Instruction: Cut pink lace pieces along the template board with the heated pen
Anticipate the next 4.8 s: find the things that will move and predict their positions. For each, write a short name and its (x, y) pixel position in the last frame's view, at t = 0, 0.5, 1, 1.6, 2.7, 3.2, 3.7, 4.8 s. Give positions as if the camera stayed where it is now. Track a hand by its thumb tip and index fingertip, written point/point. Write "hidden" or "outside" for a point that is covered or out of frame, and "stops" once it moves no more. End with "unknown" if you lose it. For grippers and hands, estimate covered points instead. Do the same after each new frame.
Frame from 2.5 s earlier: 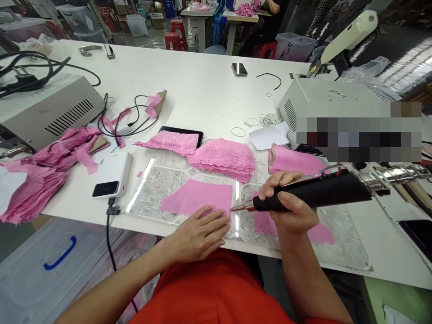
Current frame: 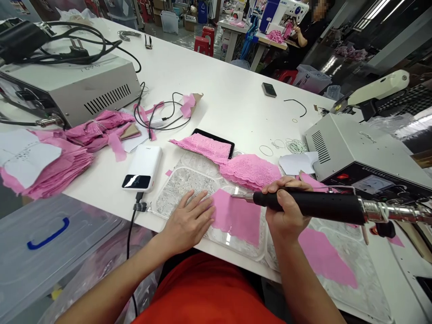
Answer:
black heated pen: (321, 205) (319, 205) (294, 202) (285, 200) hidden hidden outside outside
left hand: (210, 217)/(217, 210) (211, 219)/(217, 211) (195, 227)/(203, 219) (195, 228)/(201, 218) (197, 235)/(198, 225) unknown
right hand: (279, 191)/(291, 189) (278, 190)/(289, 191) (255, 190)/(265, 187) (249, 191)/(258, 189) unknown

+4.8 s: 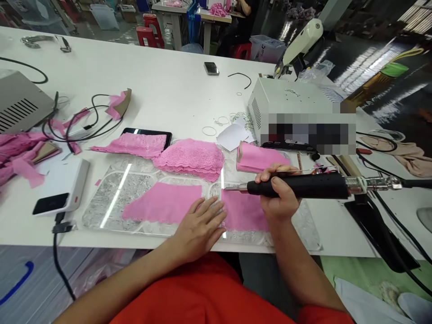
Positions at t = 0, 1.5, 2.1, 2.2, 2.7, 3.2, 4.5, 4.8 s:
black heated pen: (309, 186) (304, 191) (312, 192) (310, 194) (304, 194) (339, 198) (359, 204) (355, 202)
left hand: (223, 226)/(228, 214) (220, 237)/(226, 228) (219, 242)/(226, 232) (220, 242)/(226, 232) (221, 241)/(228, 232) (227, 213)/(231, 202) stops
right hand: (273, 179)/(281, 173) (270, 190)/(275, 181) (279, 194)/(280, 185) (276, 197)/(278, 188) (270, 198)/(272, 189) (297, 188)/(307, 184) (313, 193)/(323, 188) (310, 191)/(320, 188)

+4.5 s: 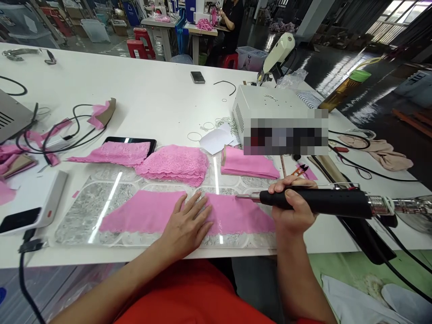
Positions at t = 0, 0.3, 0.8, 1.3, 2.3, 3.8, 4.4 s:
black heated pen: (325, 202) (322, 200) (352, 210) (343, 206) (364, 217) (389, 232) outside
left hand: (209, 220)/(214, 208) (209, 220)/(214, 209) (210, 220)/(214, 208) (210, 220)/(214, 208) (275, 257)/(277, 233) (271, 253)/(277, 234) (275, 260)/(280, 240)
right hand: (287, 193)/(295, 188) (284, 192)/(293, 188) (310, 197)/(320, 193) (302, 194)/(311, 191) (319, 203)/(328, 200) (335, 215)/(346, 211) (367, 238)/(377, 233)

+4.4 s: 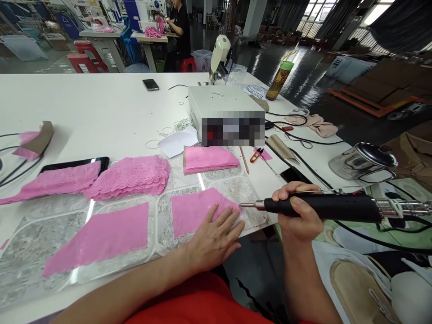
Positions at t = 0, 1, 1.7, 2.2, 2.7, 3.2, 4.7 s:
black heated pen: (332, 207) hidden (265, 227) (265, 227) (265, 227) (265, 227) hidden
pink lace-backed fabric panel: (199, 210) (196, 210) (147, 219) (113, 239) (113, 236) (118, 236) (109, 234)
left hand: (241, 244)/(244, 224) (240, 221)/(237, 221) (107, 212)/(108, 217) (57, 263)/(63, 263) (54, 262)/(56, 266) (56, 265)/(62, 265) (141, 246)/(140, 247)

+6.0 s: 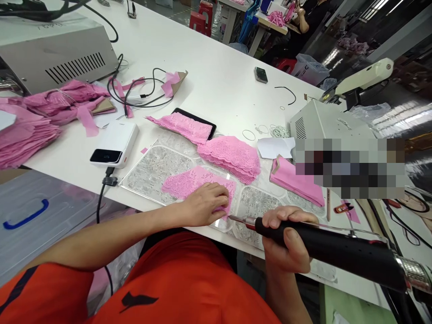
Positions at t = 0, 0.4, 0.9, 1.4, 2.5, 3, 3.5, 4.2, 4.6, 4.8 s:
black heated pen: (337, 249) (335, 250) (335, 249) (332, 248) (403, 286) (420, 310) hidden hidden hidden hidden
pink lace-backed fabric panel: hidden hidden hidden hidden hidden hidden hidden (193, 181) (172, 103) (169, 120)
pink lace-backed fabric panel: (196, 181) (196, 181) (196, 181) (196, 181) (196, 181) (196, 181) (207, 191) (206, 182) (179, 110) (173, 124)
left hand: (226, 211)/(223, 210) (225, 210)/(224, 210) (226, 210)/(224, 210) (225, 210)/(223, 209) (228, 212)/(224, 213) (225, 222)/(226, 217) (182, 205)/(188, 195) (170, 150)/(172, 157) (154, 102)/(157, 108) (149, 123)/(151, 129)
right hand: (287, 228)/(293, 221) (285, 226)/(291, 220) (285, 226)/(292, 220) (283, 226)/(290, 220) (397, 268)/(396, 264) unknown

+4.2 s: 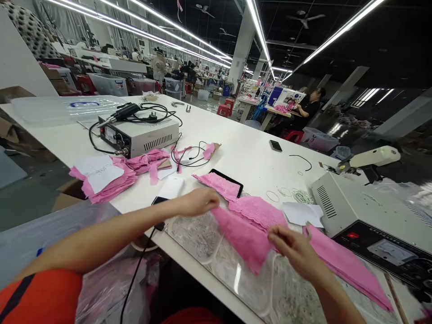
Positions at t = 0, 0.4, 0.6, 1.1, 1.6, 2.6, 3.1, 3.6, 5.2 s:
pink lace-backed fabric panel: (243, 238) (223, 172) (217, 181) stops
pink lace-backed fabric panel: (243, 240) (223, 174) (216, 183) stops
sheer pink lace piece: hidden hidden hidden (260, 207) (261, 207) (244, 245) stops
sheer pink lace piece: hidden hidden hidden hidden hidden hidden (258, 208) (255, 206) outside
left hand: (215, 204)/(215, 209) (207, 166)/(206, 169) (198, 179)/(197, 182) (239, 205)/(239, 205) (246, 199)/(246, 205) (213, 227)/(212, 233) (242, 206)/(239, 212) (254, 199)/(253, 204) (313, 316)/(311, 308)
right hand: (268, 233)/(270, 244) (242, 180)/(240, 183) (230, 194)/(227, 198) (274, 220)/(271, 217) (272, 218)/(271, 219) (272, 272)/(259, 263) (272, 219)/(264, 216) (256, 206)/(255, 203) outside/(387, 323)

